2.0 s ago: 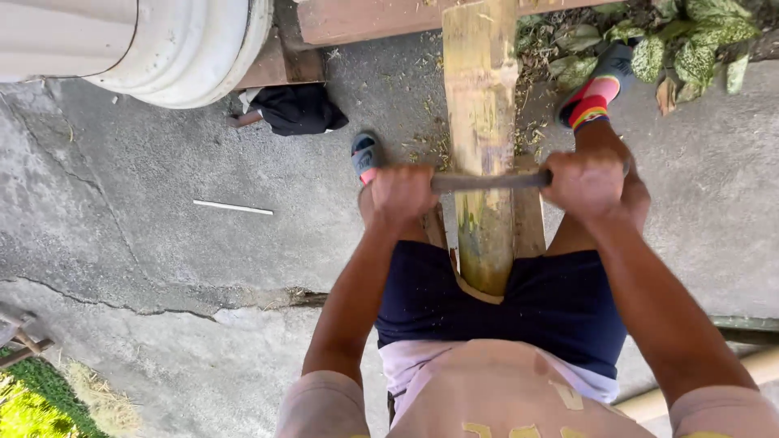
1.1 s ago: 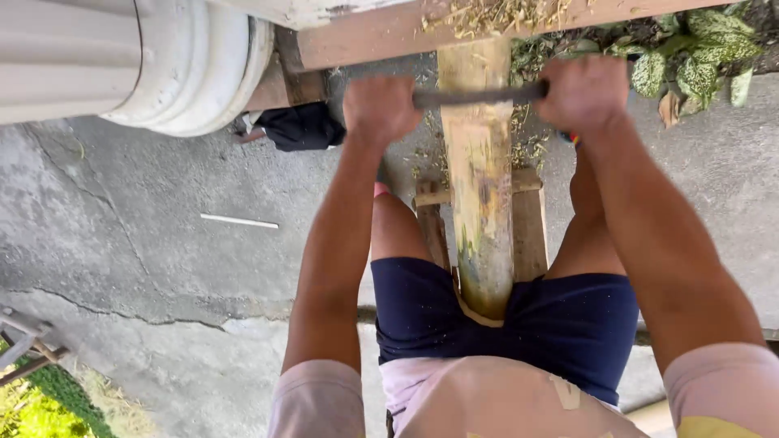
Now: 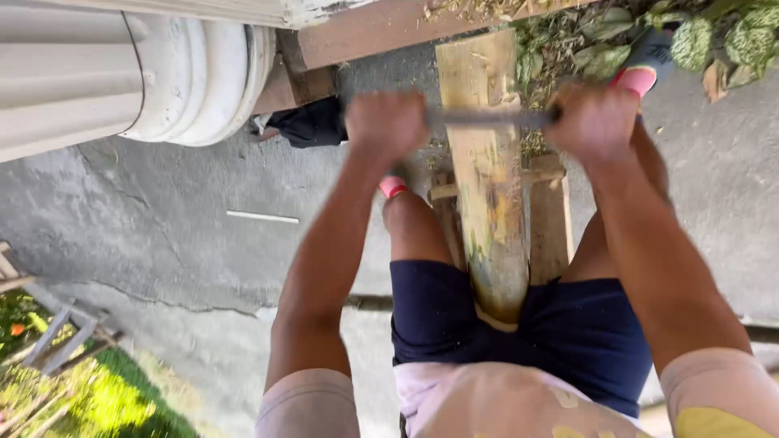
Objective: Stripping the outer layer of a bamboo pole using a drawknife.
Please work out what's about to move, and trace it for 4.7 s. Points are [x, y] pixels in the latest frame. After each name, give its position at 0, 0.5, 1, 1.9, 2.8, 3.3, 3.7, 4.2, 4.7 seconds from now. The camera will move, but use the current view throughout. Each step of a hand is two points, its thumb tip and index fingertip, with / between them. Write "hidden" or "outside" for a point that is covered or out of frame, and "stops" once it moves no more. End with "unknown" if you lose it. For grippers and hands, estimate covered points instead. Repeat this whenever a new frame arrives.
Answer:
metal drawknife blade: [489, 118] [490, 208] [481, 161] [479, 111] [495, 213] [494, 168] [485, 128] [484, 117] [482, 115]
left hand: [417, 123]/[411, 119] [431, 210]/[419, 206] [416, 170]/[408, 168] [409, 126]/[402, 116] [435, 213]/[426, 207] [424, 183]/[421, 173] [417, 149]/[410, 137] [413, 129]/[405, 126] [412, 133]/[404, 124]
right hand: [548, 109]/[562, 116] [545, 190]/[551, 193] [540, 143]/[550, 146] [540, 100]/[552, 101] [553, 197]/[561, 201] [557, 156]/[572, 167] [546, 118]/[570, 118] [575, 96]/[580, 107] [548, 115]/[567, 100]

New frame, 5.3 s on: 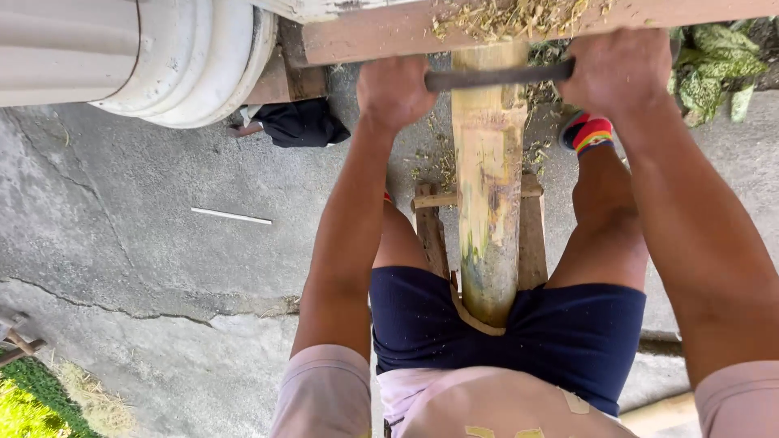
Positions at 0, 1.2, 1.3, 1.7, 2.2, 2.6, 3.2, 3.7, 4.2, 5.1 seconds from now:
metal drawknife blade: [499, 77] [503, 89] [505, 103] [503, 63] [505, 81] [498, 180] [514, 39] [511, 72] [514, 63] [512, 60]
left hand: [430, 89]/[418, 84] [434, 90]/[429, 78] [432, 97]/[429, 87] [431, 84]/[420, 76] [435, 95]/[425, 92] [438, 186]/[432, 181] [487, 39]/[439, 32] [488, 69]/[449, 56] [498, 69]/[459, 56] [487, 85]/[453, 79]
right hand: [566, 74]/[586, 69] [568, 84]/[582, 98] [569, 91]/[580, 102] [574, 64]/[586, 87] [569, 71]/[588, 74] [529, 191]/[555, 162] [547, 50]/[576, 64] [547, 81]/[570, 104] [545, 79]/[571, 106] [538, 105]/[562, 126]

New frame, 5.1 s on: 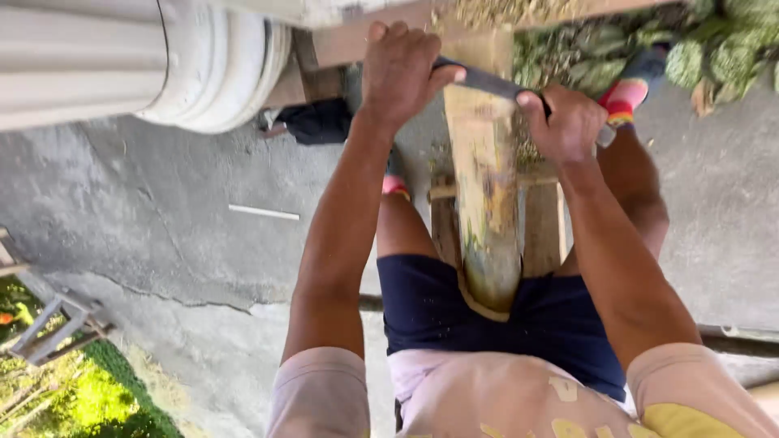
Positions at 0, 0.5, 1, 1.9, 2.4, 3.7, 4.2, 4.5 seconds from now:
metal drawknife blade: [489, 83] [490, 216] [500, 220] [497, 238] [485, 113] [481, 98] [497, 141] [490, 191]
left hand: [464, 108]/[433, 104] [450, 220]/[434, 205] [448, 219]/[436, 217] [436, 231]/[428, 226] unknown
right hand: [520, 123]/[547, 142] [526, 226]/[534, 211] [551, 203]/[569, 216] [559, 216]/[582, 232] [573, 135]/[574, 135] [574, 136]/[579, 130] [562, 146]/[566, 148] [543, 190]/[545, 190]

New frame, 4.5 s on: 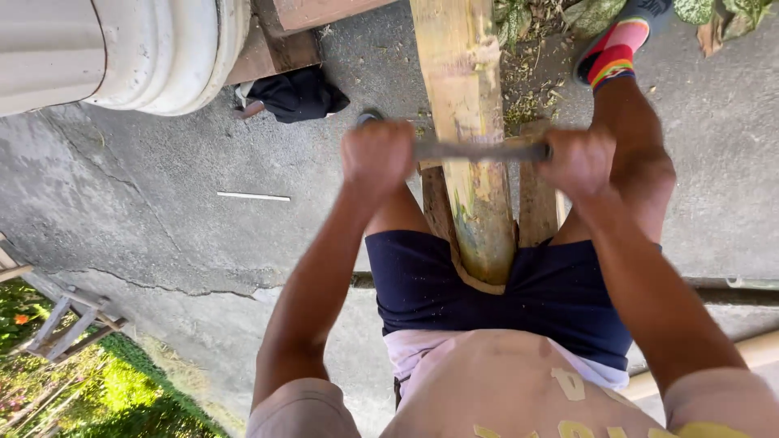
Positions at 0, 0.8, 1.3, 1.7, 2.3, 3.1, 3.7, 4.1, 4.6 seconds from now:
metal drawknife blade: [481, 151] [481, 78] [474, 155] [478, 149] [474, 88] [474, 80] [478, 37] [474, 6] [465, 100]
left hand: [402, 141]/[395, 145] [396, 93]/[389, 93] [400, 145]/[394, 144] [403, 120]/[394, 125] [394, 95]/[390, 92] [392, 75]/[386, 78] [395, 10]/[394, 15] outside [383, 92]/[380, 87]
right hand: [542, 144]/[545, 144] [548, 87]/[561, 87] [531, 153]/[535, 148] [527, 148]/[532, 140] [530, 122]/[538, 117] [530, 113]/[538, 114] [529, 61]/[538, 64] [537, 28]/[551, 37] [538, 108]/[545, 105]

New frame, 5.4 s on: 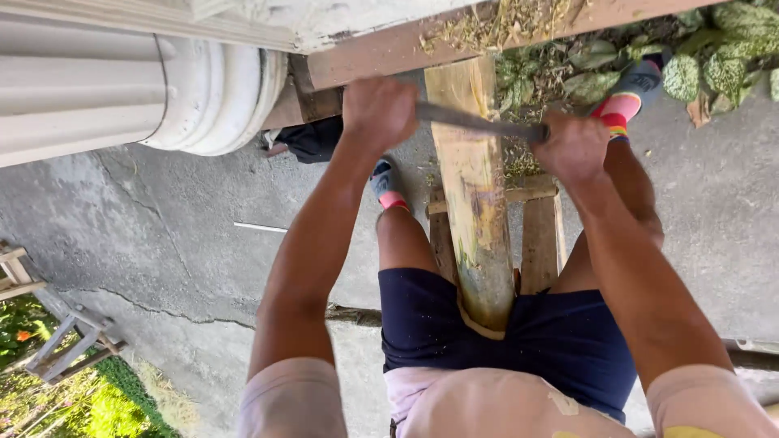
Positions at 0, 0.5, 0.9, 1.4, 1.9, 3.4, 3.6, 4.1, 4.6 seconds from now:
metal drawknife blade: [480, 124] [485, 136] [486, 60] [490, 211] [484, 160] [491, 201] [488, 165] [494, 206] [478, 32]
left hand: [405, 104]/[404, 101] [407, 124]/[404, 119] [401, 79]/[397, 72] [423, 200]/[414, 198] [409, 148]/[405, 148] [418, 202]/[414, 198] [412, 169]/[406, 167] [422, 204]/[419, 199] [402, 63]/[393, 55]
right hand: [542, 119]/[552, 130] [549, 132]/[560, 143] [574, 69]/[588, 72] [553, 193]/[565, 197] [552, 152]/[562, 158] [563, 185]/[572, 189] [569, 151]/[581, 153] [572, 178]/[582, 194] [595, 18]/[594, 18]

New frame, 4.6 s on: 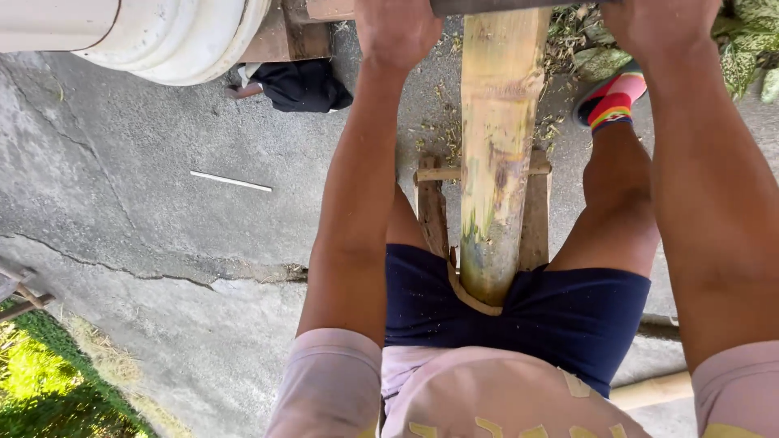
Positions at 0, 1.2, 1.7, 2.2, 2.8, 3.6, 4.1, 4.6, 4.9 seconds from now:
metal drawknife blade: [516, 2] [510, 102] [504, 168] [508, 124] [507, 120] [511, 111] [509, 95] [503, 129] [514, 111]
left hand: [430, 26]/[421, 14] [432, 83]/[433, 76] [442, 142]/[438, 142] [451, 97]/[449, 97] [449, 84]/[448, 86] [449, 70]/[447, 76] [445, 85]/[442, 85] [446, 91]/[439, 97] [450, 73]/[445, 76]
right hand: [633, 5]/[633, 5] [582, 108]/[590, 122] [547, 175]/[553, 174] [543, 155]/[547, 151] [539, 141]/[544, 140] [549, 131]/[554, 125] [538, 148]/[544, 144] [542, 150]/[544, 149] [545, 139]/[549, 134]

